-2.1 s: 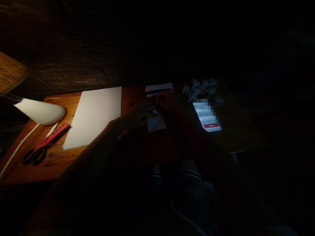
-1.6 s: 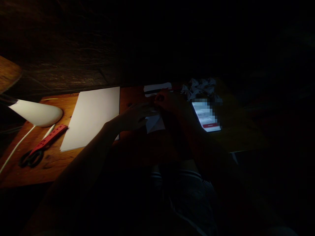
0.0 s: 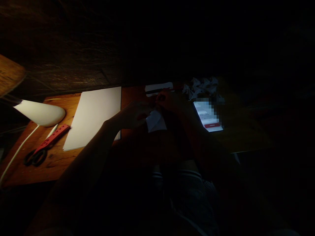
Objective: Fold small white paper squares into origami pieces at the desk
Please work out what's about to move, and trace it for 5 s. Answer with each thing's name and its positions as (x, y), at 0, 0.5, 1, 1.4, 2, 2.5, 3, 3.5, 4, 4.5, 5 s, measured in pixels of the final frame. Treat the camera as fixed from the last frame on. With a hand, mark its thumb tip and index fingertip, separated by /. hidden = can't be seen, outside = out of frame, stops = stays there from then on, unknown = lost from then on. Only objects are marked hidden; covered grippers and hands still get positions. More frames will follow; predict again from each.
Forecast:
left hand: (145, 119)/(152, 115) (143, 119)/(152, 118) (149, 114)/(152, 114) (149, 114)/(153, 111) (148, 115)/(152, 113) (148, 115)/(152, 114) (148, 115)/(152, 114) (148, 115)/(152, 113) (148, 115)/(154, 111) (148, 114)/(149, 115) (143, 116)/(144, 117)

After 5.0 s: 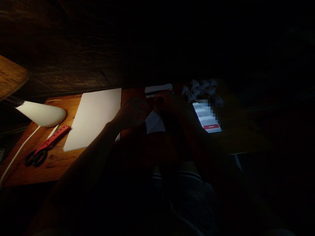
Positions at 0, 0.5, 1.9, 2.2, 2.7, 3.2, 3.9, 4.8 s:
right hand: (157, 106)/(155, 103) (156, 106)/(154, 103) (153, 110)/(152, 104) (151, 111)/(152, 105) (157, 106)/(154, 103) (152, 113)/(152, 105) (158, 107)/(154, 102) (158, 104)/(154, 102)

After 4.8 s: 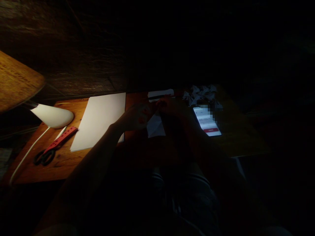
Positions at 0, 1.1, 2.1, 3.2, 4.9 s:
small creased white paper square: (156, 125) (156, 125) (153, 122) (150, 116) (149, 118)
left hand: (146, 121)/(144, 123) (146, 124)/(141, 126) (152, 117)/(155, 115) (148, 109)/(147, 106) (144, 102)/(139, 112)
right hand: (161, 108)/(156, 105) (158, 110)/(155, 107) (157, 105)/(155, 107) (152, 109)/(154, 109) (149, 110)/(151, 114)

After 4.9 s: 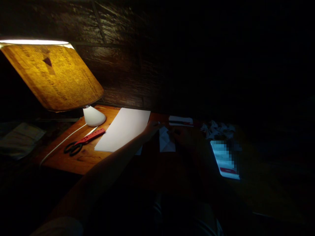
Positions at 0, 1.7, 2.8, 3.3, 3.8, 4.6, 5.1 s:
small creased white paper square: (167, 139) (168, 138) (168, 142) (165, 141) (166, 146) (164, 128) (165, 127)
left hand: (167, 124)/(159, 130) (164, 126)/(164, 127) (168, 135)/(165, 133) (168, 129)/(162, 133) (167, 131)/(162, 133) (165, 123)/(163, 124) (166, 126)/(163, 126)
right hand: (169, 132)/(170, 136) (169, 131)/(169, 136) (171, 127)/(169, 136) (165, 138)/(168, 141) (163, 144)/(166, 145) (168, 133)/(170, 138) (170, 129)/(169, 131)

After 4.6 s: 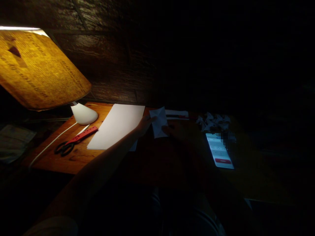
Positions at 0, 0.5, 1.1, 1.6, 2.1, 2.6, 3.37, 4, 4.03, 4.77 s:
small creased white paper square: (159, 122) (160, 122) (165, 121) (165, 121) (166, 122) (164, 123) (164, 125) (165, 132) (165, 132) (164, 119)
left hand: (159, 118)/(158, 119) (161, 121)/(158, 120) (161, 121)/(158, 123) (161, 118)/(156, 124) (161, 120)/(159, 119) (161, 122)/(159, 117) (159, 124)/(158, 121) (161, 128)/(160, 120) (161, 128)/(160, 120) (156, 114)/(157, 115)
right hand: (163, 128)/(165, 132) (164, 123)/(164, 125) (171, 121)/(169, 125) (172, 120)/(173, 126) (169, 121)/(167, 120) (168, 122)/(169, 121) (169, 125)/(169, 124) (161, 131)/(159, 122) (162, 130)/(159, 122) (171, 122)/(171, 121)

